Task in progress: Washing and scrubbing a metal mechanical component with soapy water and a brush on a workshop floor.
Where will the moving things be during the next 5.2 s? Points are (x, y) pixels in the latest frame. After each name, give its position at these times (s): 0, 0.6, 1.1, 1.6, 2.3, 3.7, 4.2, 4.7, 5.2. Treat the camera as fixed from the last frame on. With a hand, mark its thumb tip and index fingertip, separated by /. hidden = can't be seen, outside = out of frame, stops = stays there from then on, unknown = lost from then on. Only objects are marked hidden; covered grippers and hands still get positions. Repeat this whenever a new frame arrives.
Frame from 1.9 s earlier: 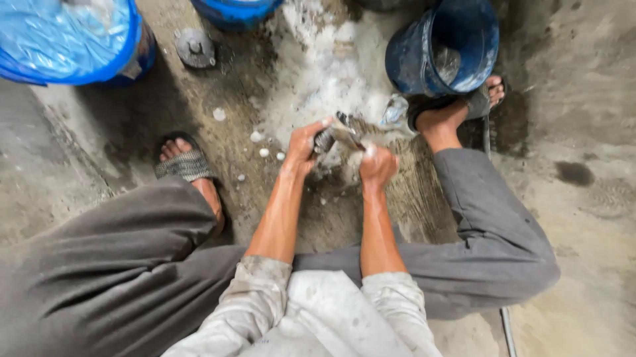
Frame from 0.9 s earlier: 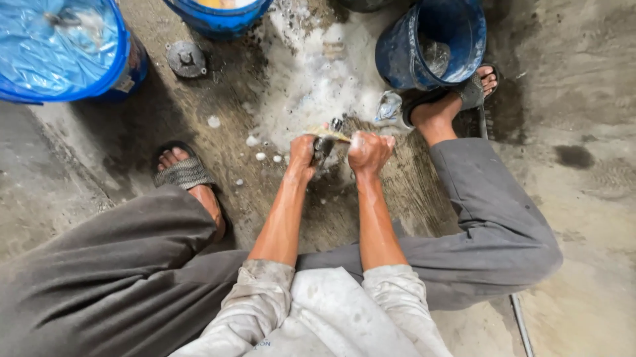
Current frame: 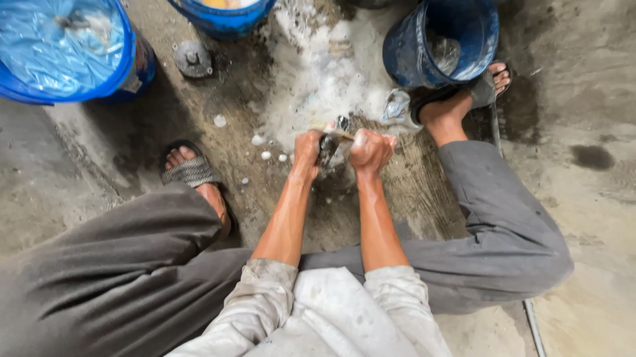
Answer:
cylindrical metal mechanical component: (331, 142) (329, 133) (315, 120) (319, 120) (318, 118) (323, 119) (320, 113) (316, 112) (286, 106)
red-handled wire brush: (354, 138) (352, 134) (369, 140) (369, 143) (357, 142) (345, 141) (346, 132) (362, 132) (342, 128)
left hand: (322, 128)/(325, 140) (324, 118)/(326, 115) (307, 106)/(311, 104) (310, 105)/(314, 103) (310, 104)/(313, 106) (308, 104)/(319, 110) (306, 99)/(316, 105) (304, 95)/(317, 103) (270, 96)/(281, 97)
right hand: (359, 132)/(358, 145) (358, 129)/(359, 141) (382, 145)/(373, 158) (381, 144)/(374, 158) (366, 139)/(364, 149) (352, 128)/(352, 143) (350, 122)/(352, 133) (375, 130)/(370, 145) (355, 136)/(352, 139)

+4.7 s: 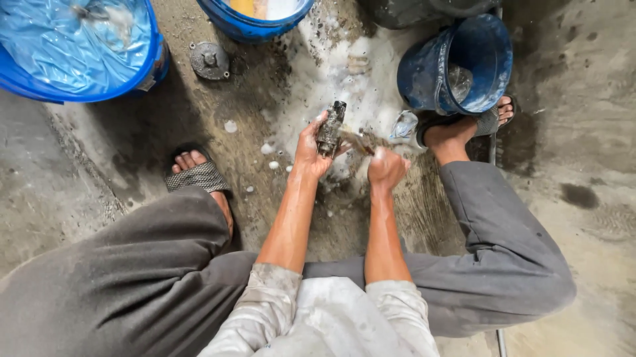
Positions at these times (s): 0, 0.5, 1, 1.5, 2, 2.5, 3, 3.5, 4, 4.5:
cylindrical metal mechanical component: (331, 129) (300, 118) (258, 102) (261, 87) (303, 97) (314, 104) (303, 104) (297, 103) (291, 104) (291, 106)
red-handled wire brush: (369, 150) (347, 143) (319, 138) (319, 138) (319, 138) (319, 138) (319, 138) (319, 138) hidden hidden
left hand: (321, 110)/(332, 120) (286, 106)/(295, 108) (238, 94)/(252, 88) (241, 79)/(256, 71) (299, 94)/(312, 93) (299, 104)/(307, 100) (288, 92)/(316, 88) (281, 94)/(305, 88) (278, 94)/(298, 88) (282, 97)/(298, 93)
right hand: (383, 150)/(376, 164) (361, 154)/(357, 155) outside (265, 1)/(248, 12) (295, 99)/(300, 64) (309, 121)/(322, 93) (304, 142)/(311, 121) (341, 134)/(333, 132) (308, 115)/(335, 91) (288, 105)/(304, 92)

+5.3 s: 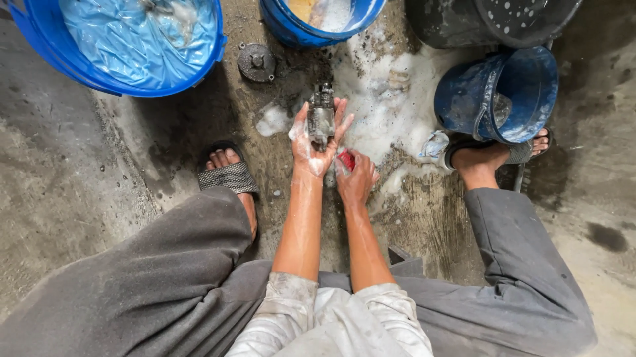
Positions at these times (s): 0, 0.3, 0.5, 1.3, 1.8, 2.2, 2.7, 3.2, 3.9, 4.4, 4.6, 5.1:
cylindrical metal mechanical component: (321, 115) (319, 115) (318, 112) (303, 111) (301, 108) (300, 110) (307, 113) (317, 116) (327, 118) (326, 117) (327, 119) (337, 129)
red-handled wire brush: (340, 151) (351, 155) (378, 140) (232, 10) outside (329, 57) (358, 159) (366, 149) (362, 146) (375, 150) (364, 153) (374, 160)
left hand: (307, 104)/(324, 100) (304, 103)/(316, 94) (301, 102)/(308, 94) (288, 98)/(300, 95) (285, 98)/(296, 94) (282, 95)/(302, 93) (292, 97)/(315, 95) (301, 101)/(322, 100) (313, 99)/(329, 101) (313, 99)/(327, 103) (313, 99)/(329, 102) (327, 109)/(342, 113)
right hand: (335, 161)/(348, 152) (349, 166)/(353, 160) (371, 156)/(366, 156) (241, 14)/(247, 30) outside (348, 92)/(349, 69) (384, 192)/(377, 170) (378, 174)/(384, 165) (373, 167)/(378, 160) (386, 171)/(390, 162) (377, 172)/(379, 164) (389, 158)/(381, 162)

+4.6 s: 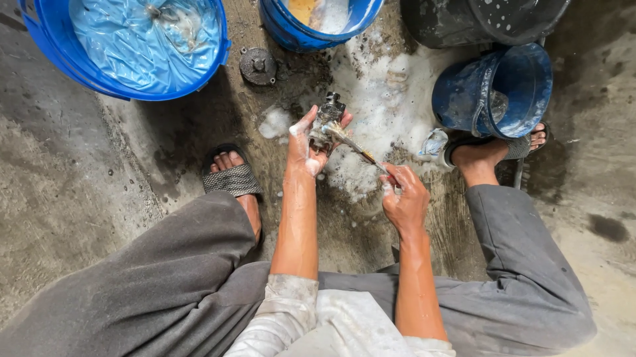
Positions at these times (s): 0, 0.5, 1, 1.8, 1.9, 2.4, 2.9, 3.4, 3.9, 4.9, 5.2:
cylindrical metal mechanical component: (327, 123) (338, 133) (349, 146) (349, 149) (343, 145) (347, 150) (344, 147) (343, 144) (349, 147) (339, 144) (342, 142)
red-handled wire brush: (365, 156) (376, 162) (372, 167) (365, 160) (378, 165) (370, 158) (376, 162) (381, 164) (368, 158) (376, 162) (376, 158)
left hand: (313, 104)/(329, 106) (327, 113)/(342, 116) (342, 129)/(351, 124) (340, 132)/(347, 127) (336, 129)/(344, 124) (338, 135)/(346, 133) (337, 130)/(342, 127) (336, 127)/(342, 125) (340, 134)/(344, 139) (332, 126)/(343, 131) (333, 127)/(345, 129)
right hand: (378, 174)/(380, 166) (390, 161)/(382, 165) (383, 167)/(377, 174) (382, 155)/(375, 163) (393, 164)/(385, 172) (386, 153)/(377, 165) (389, 158)/(385, 166) (396, 161)/(388, 171) (384, 150)/(377, 160) (392, 160)/(382, 170) (387, 158)/(383, 166)

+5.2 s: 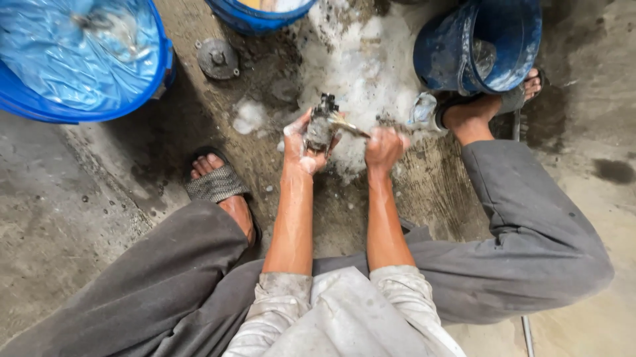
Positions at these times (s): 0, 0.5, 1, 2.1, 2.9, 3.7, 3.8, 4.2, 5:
red-handled wire brush: (364, 134) (346, 142) (353, 144) (359, 144) (352, 141) (345, 144) (358, 144) (352, 144) (366, 140)
right hand: (374, 131)/(372, 141) (357, 127)/(355, 143) (361, 140)/(358, 152) (370, 146)/(359, 158) (361, 142)/(356, 152) (358, 134)/(350, 145) (363, 143)/(361, 152) (357, 141)/(358, 152) (379, 138)/(372, 148)

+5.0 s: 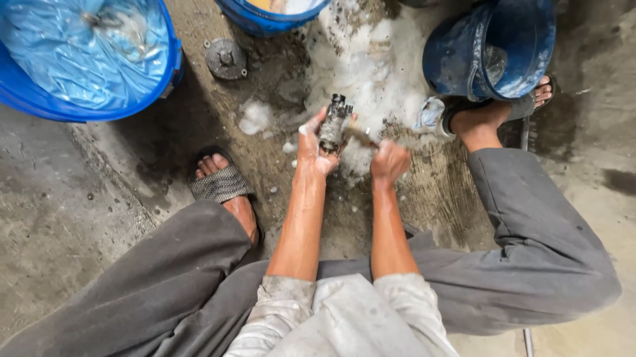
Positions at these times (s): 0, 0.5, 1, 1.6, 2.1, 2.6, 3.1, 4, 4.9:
cylindrical metal mechanical component: (334, 124) (332, 122) (333, 123) (330, 120) (326, 115) (334, 120) (334, 120) (327, 112) (330, 115)
red-handled wire brush: (373, 144) (364, 131) (353, 143) (359, 142) (365, 142) (355, 131) (367, 140) (366, 135) (373, 133)
left hand: (323, 106)/(334, 111) (318, 108)/(336, 110) (319, 111)/(328, 112) (321, 105)/(321, 106) (288, 109)/(313, 93) (290, 119)/(327, 102) (293, 115)/(327, 101) (295, 122)/(322, 89) (321, 99)/(323, 101)
right hand: (386, 142)/(379, 151) (377, 128)/(371, 141) (367, 134)/(362, 151) (374, 138)/(369, 152) (376, 142)/(370, 154) (369, 125)/(362, 141) (378, 139)/(375, 148) (376, 137)/(374, 146) (385, 131)/(379, 143)

